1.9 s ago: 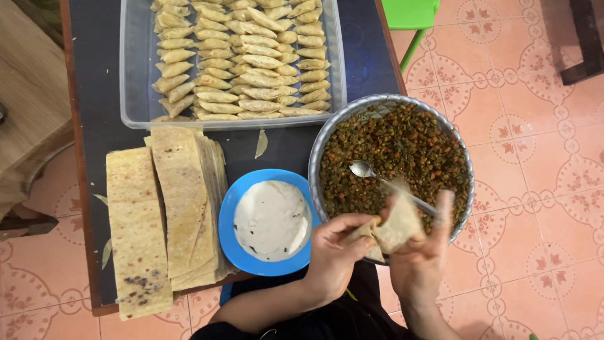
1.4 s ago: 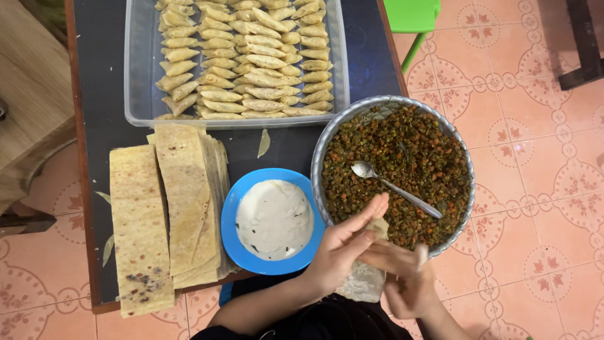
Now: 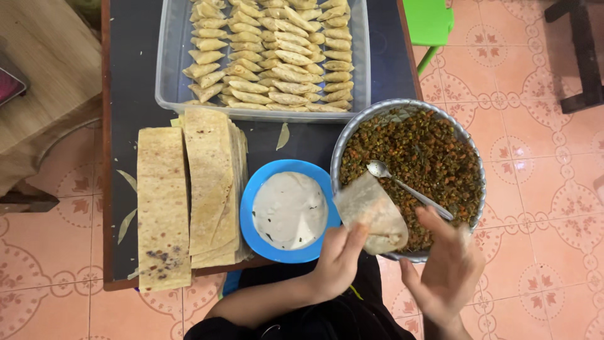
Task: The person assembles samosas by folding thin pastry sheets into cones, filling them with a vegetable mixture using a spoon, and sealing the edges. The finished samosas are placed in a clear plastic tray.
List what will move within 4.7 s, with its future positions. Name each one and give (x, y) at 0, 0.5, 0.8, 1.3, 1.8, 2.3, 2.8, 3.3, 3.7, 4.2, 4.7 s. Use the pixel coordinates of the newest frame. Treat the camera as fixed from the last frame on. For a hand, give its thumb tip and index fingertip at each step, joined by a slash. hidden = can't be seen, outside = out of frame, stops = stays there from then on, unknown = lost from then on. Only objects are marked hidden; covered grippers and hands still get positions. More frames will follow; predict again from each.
folded pastry samosa: (375, 217) (375, 254) (351, 243) (247, 231) (237, 254) (244, 255) (245, 265) (282, 270) (266, 250) (254, 258) (255, 259)
left hand: (363, 227)/(377, 229) (354, 254)/(377, 232) (335, 239)/(330, 259) (249, 255)/(226, 209) (241, 269)/(246, 227) (245, 261)/(241, 214) (237, 278)/(207, 205) (264, 277)/(254, 197) (271, 249)/(281, 237) (259, 249)/(262, 241) (243, 240)/(253, 234)
right hand: (391, 262)/(432, 225) (393, 261)/(414, 202) (365, 255)/(394, 207) (278, 241)/(279, 196) (282, 234)/(253, 234) (296, 231)/(281, 205) (272, 274)/(269, 271) (297, 268)/(309, 250) (297, 247)/(315, 214) (285, 258)/(301, 246) (293, 254)/(289, 262)

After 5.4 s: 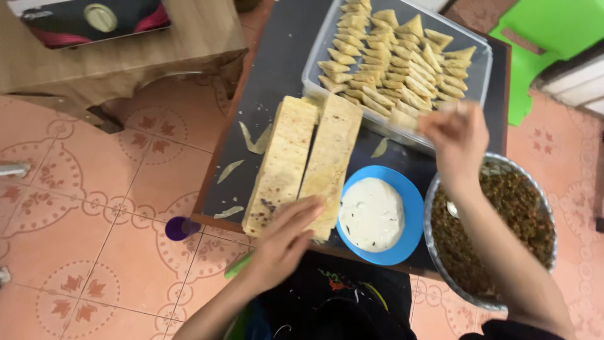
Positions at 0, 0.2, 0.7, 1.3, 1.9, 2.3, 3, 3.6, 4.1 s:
folded pastry samosa: (406, 118) (409, 89) hidden hidden hidden hidden hidden hidden hidden
pastry sheet with dark gray spots: (282, 164) (282, 164) (266, 163) (301, 121) (334, 54) (310, 196) (407, 275) (450, 292) (477, 278)
left hand: (317, 232)/(324, 202) (263, 229)/(256, 204) (250, 238)/(238, 205) (248, 238)/(226, 197) (251, 228)/(247, 206) (309, 267)/(297, 211) (384, 274)/(393, 256) (437, 266)/(449, 234) (463, 256)/(486, 262)
right hand: (427, 129)/(446, 119) (403, 94)/(415, 81) (266, 244)/(262, 225) (329, 143)/(331, 136) (395, 43)/(393, 32) (332, 248)/(318, 238) (448, 255)/(463, 228) (459, 292)/(489, 265) (485, 284)/(546, 287)

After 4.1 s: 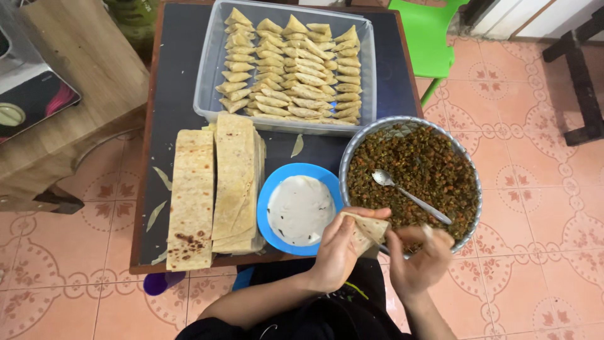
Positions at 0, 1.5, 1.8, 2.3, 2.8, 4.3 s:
pastry sheet with dark gray spots: (366, 231) (330, 176) (336, 176) (349, 177) (366, 181) (407, 191)
metal spoon: (410, 195) (417, 145) (399, 154) (424, 193) (433, 199) (446, 217)
left hand: (347, 216)/(370, 215) (312, 199)/(307, 168) (315, 195)/(311, 167) (330, 197)/(330, 171) (350, 197)/(353, 178) (378, 199)/(393, 183)
right hand: (388, 234)/(426, 218) (451, 158)/(441, 151) (431, 159)/(416, 155) (445, 200)/(451, 188) (456, 207)/(465, 192) (473, 252)/(476, 234)

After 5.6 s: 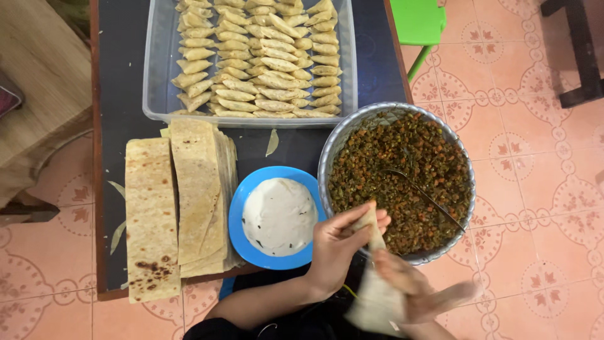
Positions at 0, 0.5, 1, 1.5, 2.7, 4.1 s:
pastry sheet with dark gray spots: (376, 269) (376, 251) (370, 215) (377, 233) (220, 259) (236, 277)
left hand: (370, 227)/(373, 203) (369, 235)/(373, 193) (360, 231)/(363, 241) (357, 245)/(375, 227) (227, 275)/(228, 241) (217, 278)/(205, 207)
right hand: (381, 274)/(421, 254) (376, 250)/(411, 217) (390, 253)/(436, 216) (397, 258)/(453, 212) (280, 244)/(255, 247) (272, 273)/(278, 263)

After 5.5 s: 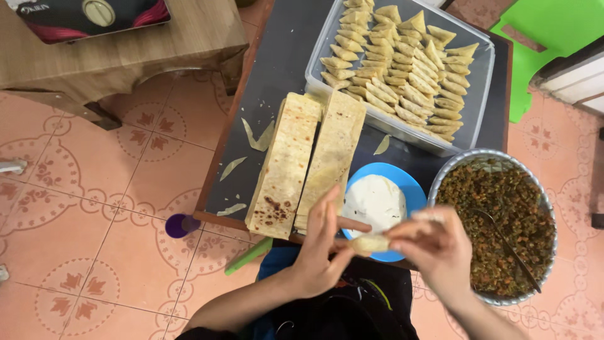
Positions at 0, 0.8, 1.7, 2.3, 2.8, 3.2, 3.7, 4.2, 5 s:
pastry sheet with brown spots: (284, 165) (284, 165) (314, 181) (357, 241) (410, 269) (423, 262) (458, 267) (463, 321) (427, 212)
left hand: (355, 244)/(332, 194) (247, 234)/(238, 210) (283, 262)/(266, 212) (340, 248)/(349, 228) (387, 252)/(388, 196) (419, 248)/(447, 247) (459, 247)/(477, 252) (465, 321)/(488, 307) (438, 223)/(436, 189)
right hand: (397, 239)/(415, 213) (310, 156)/(310, 149) (339, 235)/(326, 231) (380, 254)/(402, 190) (418, 274)/(447, 224) (446, 266)/(496, 251) (481, 296)/(528, 291) (503, 310)/(525, 284) (529, 260)/(536, 254)

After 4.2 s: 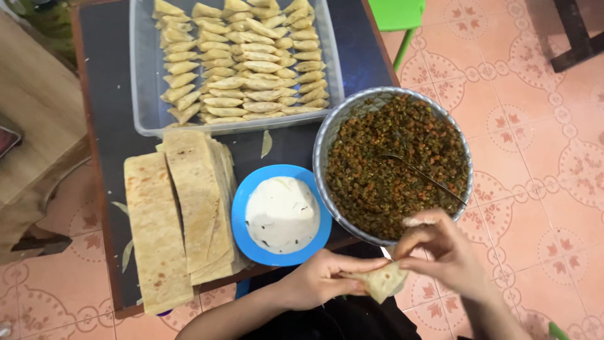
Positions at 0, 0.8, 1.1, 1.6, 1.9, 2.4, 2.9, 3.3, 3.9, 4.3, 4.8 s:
pastry sheet with brown spots: (382, 280) (315, 188) (335, 184) (391, 186) (397, 190) (401, 193) (398, 203) (380, 243) (407, 209) (392, 203) (380, 219)
metal spoon: (425, 177) (405, 187) (414, 189) (418, 195) (458, 200) (440, 198) (423, 197) stops
left hand: (366, 289)/(386, 260) (306, 206)/(292, 172) (326, 197)/(323, 169) (376, 195)/(378, 169) (377, 200)/(382, 178) (391, 208)/(393, 187) (394, 214)/(396, 190) (375, 202)/(391, 184) (391, 216)/(398, 227) (392, 228)/(401, 206) (365, 214)/(378, 222)
right hand: (404, 254)/(410, 220) (422, 185)/(424, 176) (441, 184)/(447, 170) (449, 208)/(464, 220) (458, 198)/(469, 181) (427, 229)/(441, 188) (416, 232)/(469, 182) (395, 241)/(381, 230) (400, 225)/(429, 208) (411, 216)/(432, 172) (402, 227)/(433, 180)

